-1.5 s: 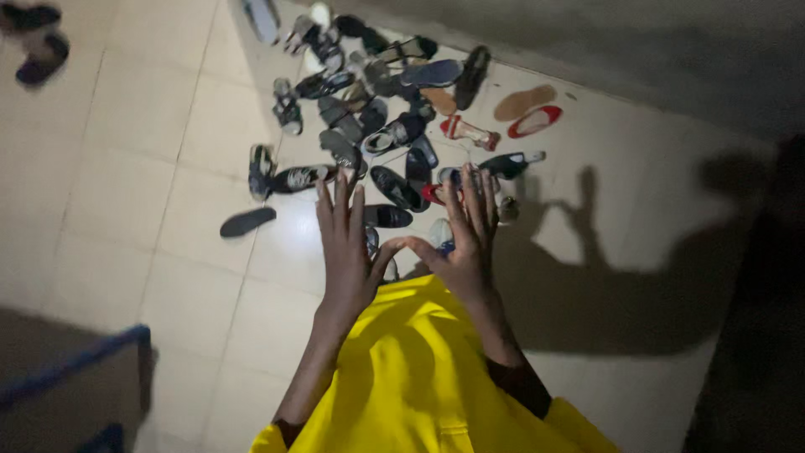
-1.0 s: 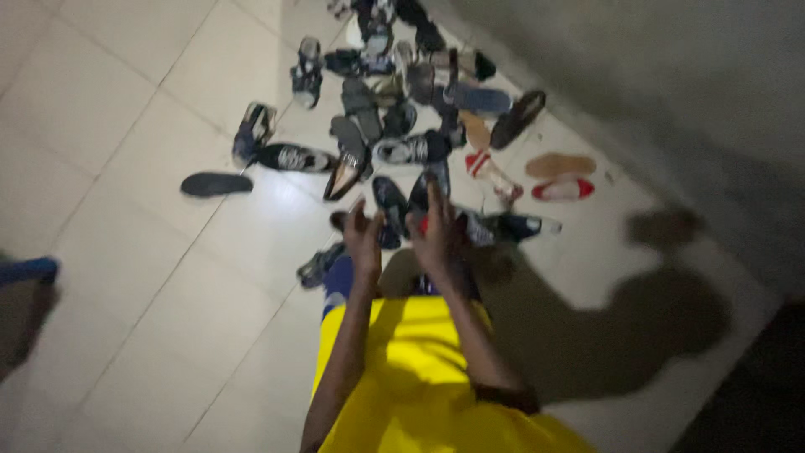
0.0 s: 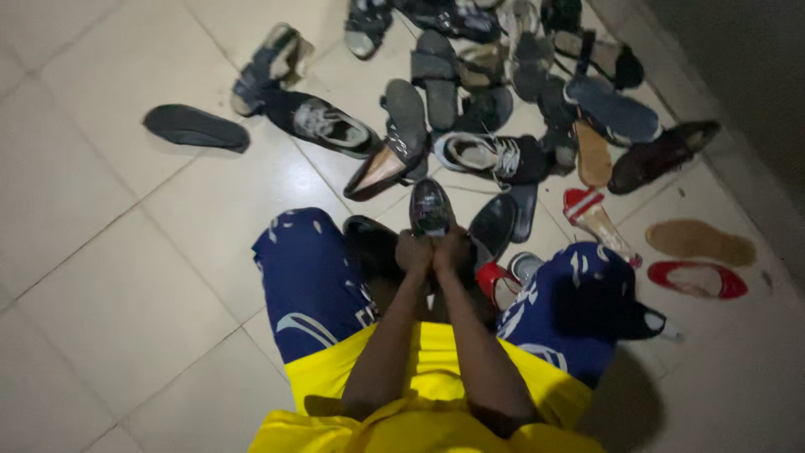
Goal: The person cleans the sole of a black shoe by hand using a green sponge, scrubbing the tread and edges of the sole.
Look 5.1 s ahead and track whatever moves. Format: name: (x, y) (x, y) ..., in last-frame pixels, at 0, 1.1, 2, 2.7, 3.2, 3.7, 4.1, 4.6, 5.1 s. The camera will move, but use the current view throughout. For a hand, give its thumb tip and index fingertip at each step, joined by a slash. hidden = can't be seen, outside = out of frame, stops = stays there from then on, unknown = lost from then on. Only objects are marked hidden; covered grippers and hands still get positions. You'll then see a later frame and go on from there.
left hand: (427, 225)/(413, 225) outside unknown
right hand: (439, 233)/(449, 230) outside unknown

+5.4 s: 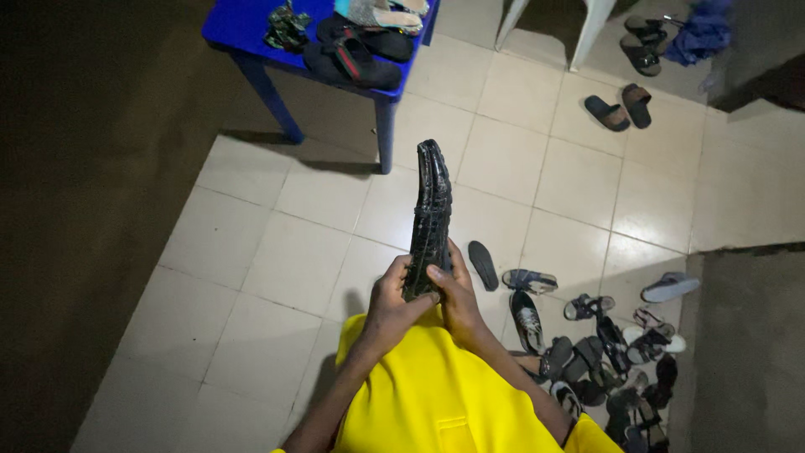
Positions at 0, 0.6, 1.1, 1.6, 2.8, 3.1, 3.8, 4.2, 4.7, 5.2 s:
glossy black loafer: (430, 220) (369, 162) (343, 90) (313, 28) outside outside outside outside outside outside
green patterned scrubbing sponge: (287, 28) (287, 28) (287, 28) (287, 28) (287, 28) (287, 28) (287, 28) (287, 28) (298, 58) (271, 18)
left hand: (436, 296)/(426, 262) (377, 232)/(368, 200) (351, 154)/(339, 124) (325, 88)/(319, 68) outside outside outside outside outside outside
right hand: (433, 267)/(436, 235) (374, 209)/(379, 184) (348, 132)/(352, 113) (321, 70)/(325, 54) outside outside outside outside (246, 6)/outside outside

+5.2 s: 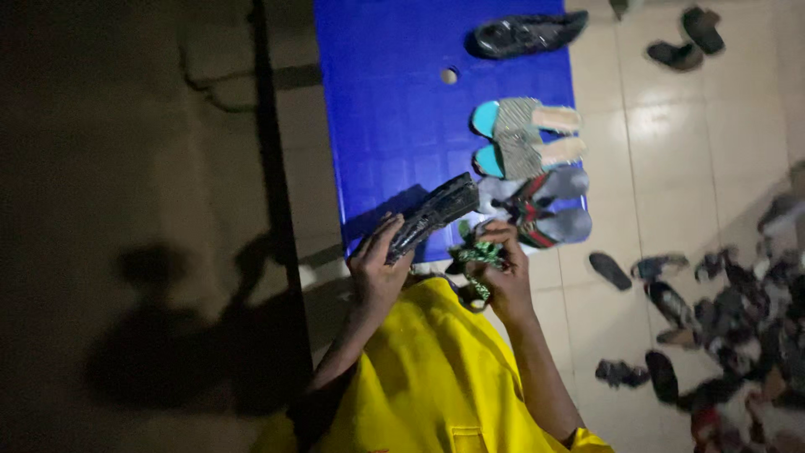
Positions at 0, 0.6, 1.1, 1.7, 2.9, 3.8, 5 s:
glossy black loafer: (430, 216) (457, 253) (468, 252) (470, 258) (452, 253) (474, 253) (486, 242)
green patterned scrubbing sponge: (477, 262) (433, 287) (461, 265) (469, 274) (467, 262) (459, 274) (457, 288)
left hand: (409, 241)/(396, 216) (427, 276)/(424, 254) (444, 285)/(447, 259) (445, 290)/(455, 271) (434, 283)/(443, 256) (448, 288)/(431, 262) (448, 314)/(448, 244)
right hand: (466, 272)/(479, 246) (421, 313)/(440, 291) (466, 307)/(476, 277) (468, 309)/(483, 285) (467, 298)/(465, 274) (489, 268)/(505, 256) (441, 302)/(462, 280)

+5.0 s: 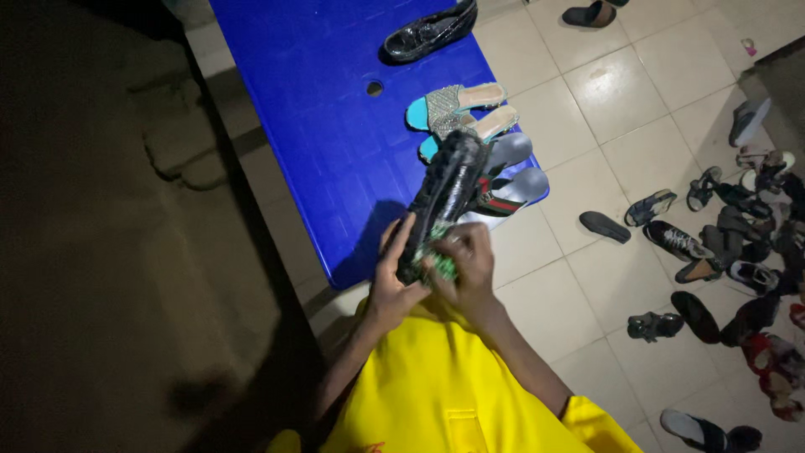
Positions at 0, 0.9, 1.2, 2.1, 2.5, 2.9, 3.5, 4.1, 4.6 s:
glossy black loafer: (443, 201) (440, 210) (438, 214) (454, 216) (451, 208) (443, 207) (442, 214) (438, 214) (445, 220)
green patterned scrubbing sponge: (440, 258) (427, 283) (436, 277) (480, 248) (465, 260) (463, 237) (453, 253) (435, 268) (472, 243)
left hand: (430, 277)/(411, 216) (423, 284)/(421, 224) (421, 289)/(422, 233) (436, 296)/(423, 237) (440, 276)/(421, 216) (433, 270)/(419, 208) (435, 274)/(433, 224) (437, 273)/(416, 218) (434, 281)/(424, 218)
right hand: (418, 267)/(430, 241) (422, 262)/(433, 256) (428, 260)/(439, 253) (484, 221)/(486, 220) (439, 250)/(453, 241) (455, 253)/(468, 221) (447, 271)/(445, 244) (438, 279)/(439, 254) (459, 254)/(467, 229)

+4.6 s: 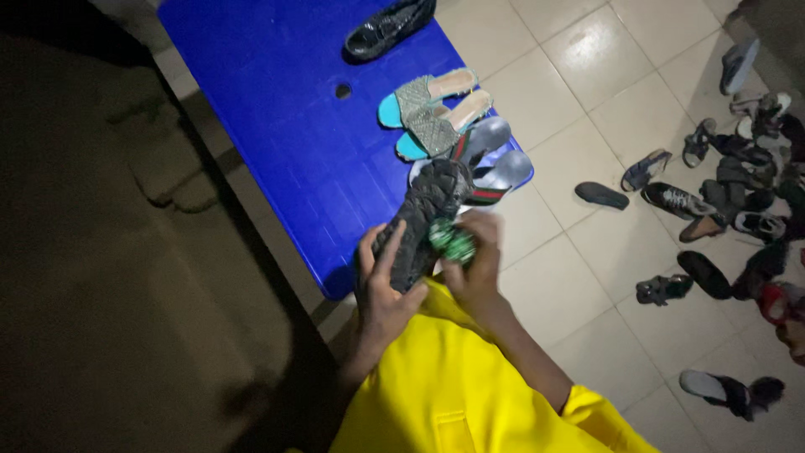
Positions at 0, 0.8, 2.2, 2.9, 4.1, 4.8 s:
glossy black loafer: (423, 221) (441, 213) (431, 212) (435, 208) (431, 215) (417, 217)
green patterned scrubbing sponge: (452, 242) (469, 244) (447, 253) (435, 265) (435, 272) (429, 262)
left hand: (419, 283)/(400, 222) (430, 274)/(421, 218) (425, 281)/(401, 214) (430, 273)/(404, 208) (420, 277)/(401, 210) (410, 284)/(405, 219)
right hand: (441, 254)/(444, 228) (466, 238)/(476, 220) (447, 255)/(456, 223) (414, 278)/(438, 241) (431, 252)/(440, 235) (416, 268)/(414, 245)

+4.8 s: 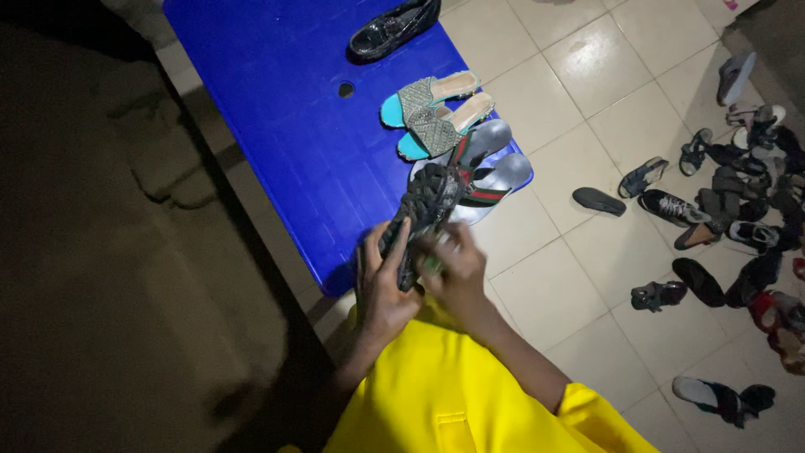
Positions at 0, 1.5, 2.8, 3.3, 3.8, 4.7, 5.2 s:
glossy black loafer: (421, 216) (424, 231) (434, 231) (442, 227) (444, 230) (450, 223) (444, 227)
green patterned scrubbing sponge: (431, 262) (444, 252) (485, 245) (462, 267) (456, 268) (451, 278) (474, 258)
left hand: (411, 284)/(409, 218) (417, 290)/(395, 215) (424, 285)/(411, 229) (430, 282)/(414, 210) (431, 284)/(425, 209) (432, 283)/(430, 203) (438, 282)/(451, 213)
right hand: (418, 268)/(418, 245) (436, 245)/(442, 233) (457, 242)/(473, 232) (444, 254)/(455, 237) (435, 270)/(441, 257) (430, 273)/(437, 260) (457, 242)/(466, 234)

